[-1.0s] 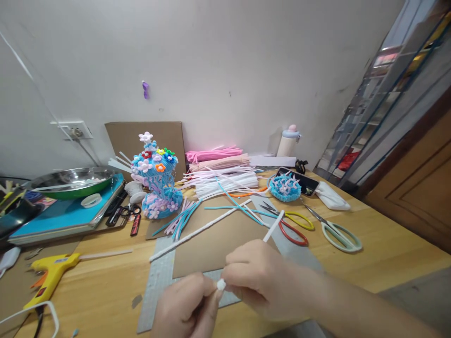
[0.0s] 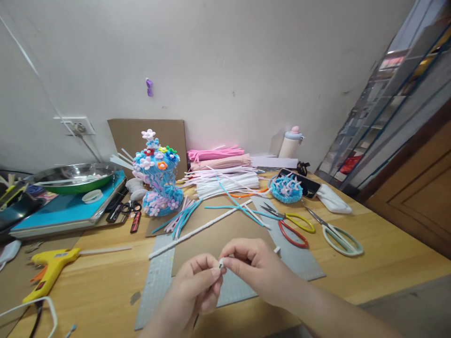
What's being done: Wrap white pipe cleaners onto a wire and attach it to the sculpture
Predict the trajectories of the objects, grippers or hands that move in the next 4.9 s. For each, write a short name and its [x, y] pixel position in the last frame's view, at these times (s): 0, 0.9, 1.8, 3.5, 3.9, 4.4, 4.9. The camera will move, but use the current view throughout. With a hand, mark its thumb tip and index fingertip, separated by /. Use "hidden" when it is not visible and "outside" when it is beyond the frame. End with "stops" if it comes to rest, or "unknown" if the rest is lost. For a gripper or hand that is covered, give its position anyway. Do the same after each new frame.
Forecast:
white pipe cleaner: [223, 267] [226, 274] [221, 268] [223, 274] [228, 249] [255, 178] [206, 225]
long dark green wire: [196, 321] hidden hidden hidden [208, 301] [237, 262] [316, 211]
left hand: [225, 266]/[216, 279] [215, 282]/[217, 302] [209, 276]/[214, 292] unknown
right hand: [223, 259]/[221, 267] [229, 266]/[230, 276] [230, 279]/[239, 290] [228, 278]/[229, 279] [236, 254]/[238, 256] [271, 206]/[261, 214] [236, 231]/[239, 238]

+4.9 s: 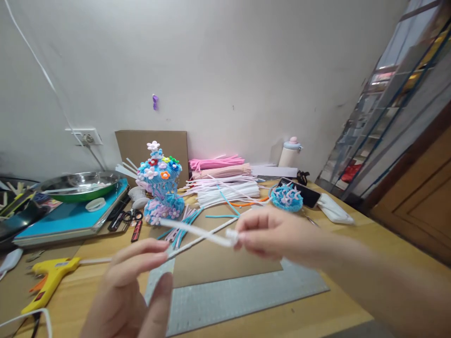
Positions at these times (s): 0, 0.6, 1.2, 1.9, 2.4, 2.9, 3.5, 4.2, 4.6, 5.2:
white pipe cleaner: [208, 235] [224, 299] [225, 309] outside outside [218, 274] [218, 269] [218, 284] [212, 297] [233, 224]
long dark green wire: [311, 222] [313, 304] [307, 301] [314, 321] [314, 319] hidden hidden hidden hidden [231, 114]
left hand: [166, 272]/[165, 256] [222, 295]/[226, 301] [224, 306]/[225, 311] outside [219, 320]/[222, 337] [222, 280]/[215, 283] [220, 273]/[219, 276] [213, 285]/[226, 286] [209, 265]/[210, 270] [231, 225]/[228, 228]
right hand: [237, 240]/[240, 248] [232, 301]/[233, 313] [229, 312]/[233, 326] outside outside [226, 278]/[229, 281] [225, 275]/[224, 287] [222, 288]/[229, 296] [233, 269]/[221, 273] [226, 205]/[218, 218]

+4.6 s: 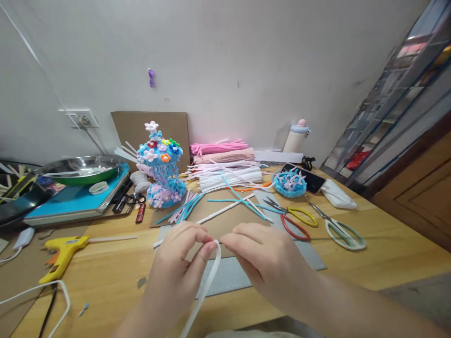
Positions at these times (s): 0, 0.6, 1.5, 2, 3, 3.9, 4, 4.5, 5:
white pipe cleaner: [213, 272] [235, 205] [275, 249] [283, 304] [245, 266] [169, 247] [170, 234] [247, 252] [250, 258]
long dark green wire: hidden [237, 79] [137, 225] [149, 219] [156, 182] [194, 216] [170, 212] [148, 249] [164, 182]
left hand: [210, 244]/[211, 249] [233, 206]/[230, 209] [243, 266]/[236, 271] [241, 282]/[238, 275] [244, 269]/[248, 263] [240, 274]/[246, 268] [246, 270]/[247, 267] [234, 248]/[250, 242] [239, 253]/[248, 257]
right hand: [235, 248]/[222, 251] [229, 185]/[220, 198] [247, 269]/[248, 287] [243, 277]/[237, 289] [251, 271]/[252, 293] [257, 270]/[260, 289] [257, 274]/[260, 293] [260, 285]/[267, 305] [265, 262]/[267, 281]

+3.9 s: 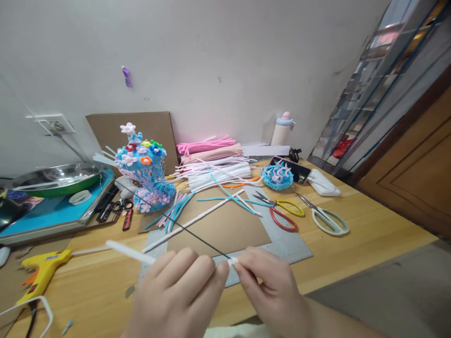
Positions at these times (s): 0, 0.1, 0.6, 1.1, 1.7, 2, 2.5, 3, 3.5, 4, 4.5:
white pipe cleaner: [144, 257] [144, 243] [228, 252] [232, 257] [142, 237] [220, 262] [230, 258] [225, 270] [224, 262] [228, 270] [216, 268]
long dark green wire: [173, 221] [145, 220] [122, 261] [136, 188] [131, 241] [128, 273] [134, 193] [128, 214] [132, 213] [125, 216] [188, 224]
left hand: [218, 277]/[226, 269] [222, 273]/[226, 269] [213, 251]/[229, 242] [223, 253]/[231, 257] [209, 255]/[219, 253] [209, 241]/[223, 255] [224, 259]/[228, 248] [230, 268]/[232, 263] [226, 261]/[225, 265] [226, 264]/[228, 269] [215, 262]/[214, 277]
right hand: [239, 269]/[242, 287] [239, 273]/[243, 292] [242, 284]/[249, 304] [244, 261]/[248, 280] [242, 275]/[240, 290] [244, 293]/[239, 304] [236, 259]/[239, 277] [233, 271]/[236, 282] [227, 263]/[234, 284] [231, 256]/[227, 283] [220, 268]/[218, 281]

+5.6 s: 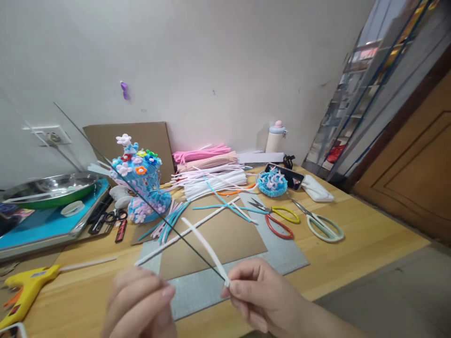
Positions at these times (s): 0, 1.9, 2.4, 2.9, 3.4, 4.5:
white pipe cleaner: [210, 252] [211, 271] [219, 236] [212, 259] [208, 270] [214, 250]
long dark green wire: [141, 197] [173, 234] [186, 249] [185, 185] [172, 241] [199, 194]
right hand: [226, 286]/[222, 299] [226, 258]/[223, 267] [221, 276]/[225, 294] [232, 269]/[229, 275] [230, 265]/[228, 276] [231, 253]/[229, 258]

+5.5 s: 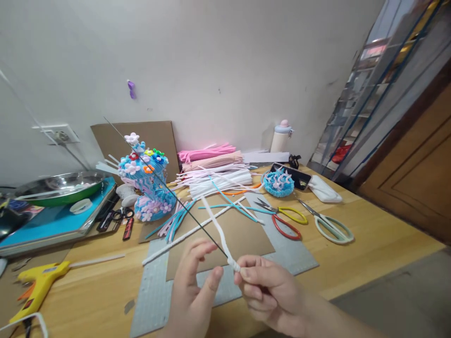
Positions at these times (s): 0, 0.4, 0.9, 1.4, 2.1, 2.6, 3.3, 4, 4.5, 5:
white pipe cleaner: [221, 236] [230, 285] [220, 254] [216, 260] [225, 257] [222, 261] [228, 263] [217, 266] [219, 270] [224, 257]
long dark green wire: [171, 192] [170, 215] [206, 205] [201, 207] [194, 210] [183, 213] [166, 217] [207, 271] [113, 286] [173, 185]
left hand: [213, 267]/[214, 252] [221, 268]/[224, 275] [206, 267]/[211, 268] [214, 238]/[211, 247] [213, 263]/[218, 258] [213, 259]/[214, 263] [209, 259]/[218, 253] [209, 253]/[212, 260] [211, 250]/[209, 264] [208, 260]/[214, 248]
right hand: [239, 273]/[238, 281] [232, 277]/[219, 297] [235, 253]/[236, 267] [237, 277]/[222, 278] [237, 261]/[233, 272] [239, 271]/[220, 261] [237, 272]/[231, 277] [240, 281]/[222, 276] [244, 282]/[226, 280] [235, 265]/[233, 267]

